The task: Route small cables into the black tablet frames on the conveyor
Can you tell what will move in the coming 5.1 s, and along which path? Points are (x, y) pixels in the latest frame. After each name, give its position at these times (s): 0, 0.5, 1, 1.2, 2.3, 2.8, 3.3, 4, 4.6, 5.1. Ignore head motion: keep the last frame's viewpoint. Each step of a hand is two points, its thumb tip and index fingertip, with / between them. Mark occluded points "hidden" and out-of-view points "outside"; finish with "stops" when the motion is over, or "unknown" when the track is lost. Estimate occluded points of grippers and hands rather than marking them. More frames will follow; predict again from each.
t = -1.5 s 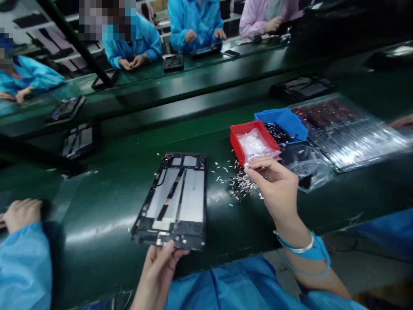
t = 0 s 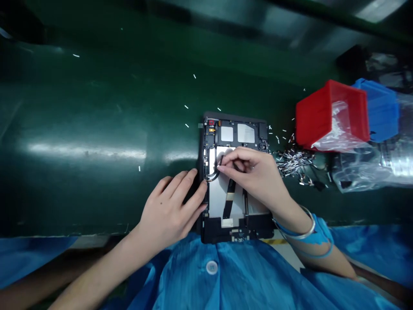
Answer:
black tablet frame: (236, 179) (235, 177) (234, 175) (236, 174) hidden (292, 168) (231, 1) outside stops
small black cable: (216, 173) (217, 172) (217, 166) (218, 164) (226, 169) (247, 131) outside outside hidden hidden
left hand: (202, 202)/(205, 183) (210, 204)/(214, 180) (212, 208)/(215, 181) (212, 208)/(215, 183) (206, 188)/(217, 153) (186, 192)/(196, 156) (192, 34)/outside (283, 189)/(299, 171) (285, 166)/(295, 173) (283, 203)/(290, 195)
right hand: (219, 166)/(220, 168) (218, 165)/(218, 167) (219, 161)/(219, 163) (220, 158)/(221, 162) (275, 185)/(271, 182) (297, 201)/(281, 182) (308, 176)/(303, 175) (322, 195)/(319, 196) (320, 205)/(306, 202) (310, 173)/(309, 173)

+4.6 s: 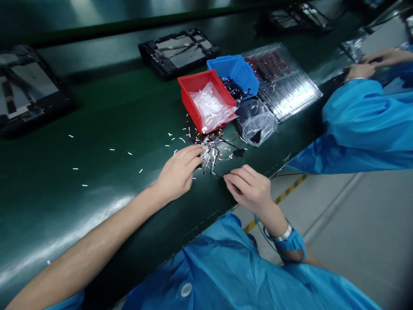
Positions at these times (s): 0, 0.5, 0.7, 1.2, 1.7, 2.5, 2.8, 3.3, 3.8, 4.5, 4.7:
left hand: (189, 166)/(203, 164) (208, 194)/(215, 181) (208, 194)/(215, 182) (209, 196)/(214, 184) (213, 198)/(219, 184) (214, 201)/(219, 189) (217, 201)/(222, 183) (219, 202)/(223, 178) (219, 201)/(223, 178) (215, 205)/(219, 192) (217, 206)/(220, 192)
right hand: (230, 179)/(224, 182) (222, 151)/(220, 153) (226, 154)/(224, 159) (222, 157)/(220, 161) (246, 159)/(242, 159) (248, 169)/(244, 169) (238, 167)/(235, 169) (225, 164)/(220, 166) (237, 169)/(227, 165) (242, 166)/(242, 166) (243, 164)/(240, 165)

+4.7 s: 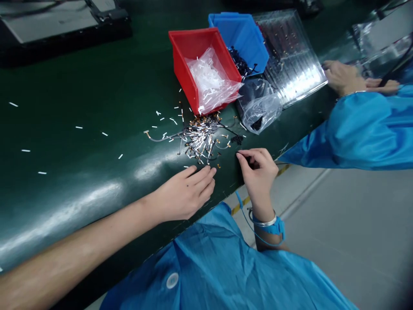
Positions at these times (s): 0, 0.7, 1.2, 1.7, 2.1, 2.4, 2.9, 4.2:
small black cable: hidden (218, 169) (218, 168) (217, 170) (217, 168) (213, 169) (211, 171) (160, 102)
left hand: (211, 197)/(214, 182) (210, 198)/(217, 179) (209, 199)/(216, 180) (209, 199)/(217, 181) (209, 198)/(215, 180) (196, 174)/(212, 158) (191, 167)/(201, 156) (153, 125)/(154, 104)
right hand: (240, 152)/(238, 153) (222, 167)/(220, 167) (222, 166)/(220, 167) (222, 174)/(215, 166) (228, 174)/(218, 165) (214, 172)/(212, 171) (220, 174)/(215, 178) (182, 89)/(168, 88)

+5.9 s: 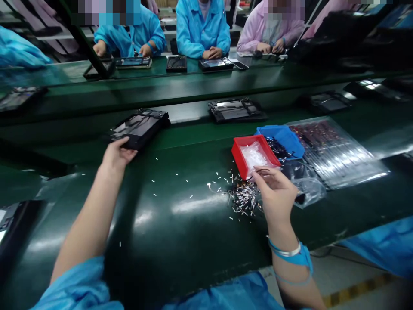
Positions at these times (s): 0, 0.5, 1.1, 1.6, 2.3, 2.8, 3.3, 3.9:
black tablet frame: (137, 127) (175, 214) (169, 226) (165, 224) (161, 222) (163, 219) (160, 220) (160, 222)
small black cable: (250, 177) (210, 204) (156, 223) (157, 218) (158, 217) (160, 214) (160, 213) (160, 209)
left hand: (132, 134)/(135, 134) (188, 281)/(196, 262) (141, 255)/(144, 234) (152, 254)/(153, 232) (154, 252)/(153, 231) (158, 249)/(159, 224) (160, 249)/(160, 221) (159, 249)/(163, 225)
right hand: (252, 172)/(253, 171) (208, 200)/(212, 196) (155, 215)/(155, 214) (156, 211)/(157, 212) (159, 208)/(160, 209) (160, 206)/(160, 207) (161, 206)/(161, 206) (162, 202)/(162, 203)

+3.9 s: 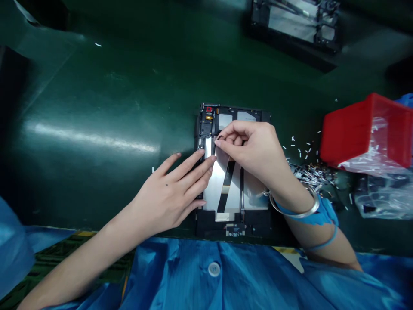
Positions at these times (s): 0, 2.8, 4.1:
black tablet frame: (234, 171) outside outside
black tablet frame: (296, 21) (341, 10) (235, 174)
small black cable: hidden (313, 203) (357, 205)
left hand: (209, 198)/(211, 171) (306, 28)/(319, 28) (337, 205)/(351, 220)
right hand: (218, 142)/(218, 143) (317, 207)/(313, 209) (380, 216)/(362, 212)

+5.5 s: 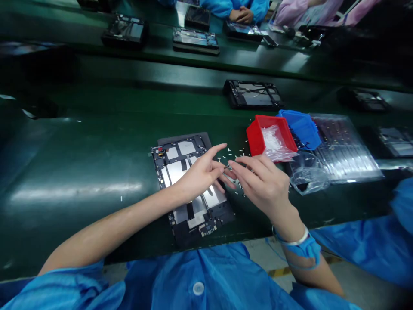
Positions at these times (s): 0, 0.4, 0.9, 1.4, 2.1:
small black cable: (227, 167) (190, 197) (167, 186) (167, 184) (170, 180)
left hand: (228, 170)/(228, 146) (147, 202)/(154, 178) (150, 215)/(160, 198) (156, 213)/(164, 197) (170, 212)/(171, 190)
right hand: (241, 167)/(230, 164) (189, 184)/(189, 183) (163, 181)/(166, 176) (165, 178)/(170, 179) (167, 173)/(173, 175)

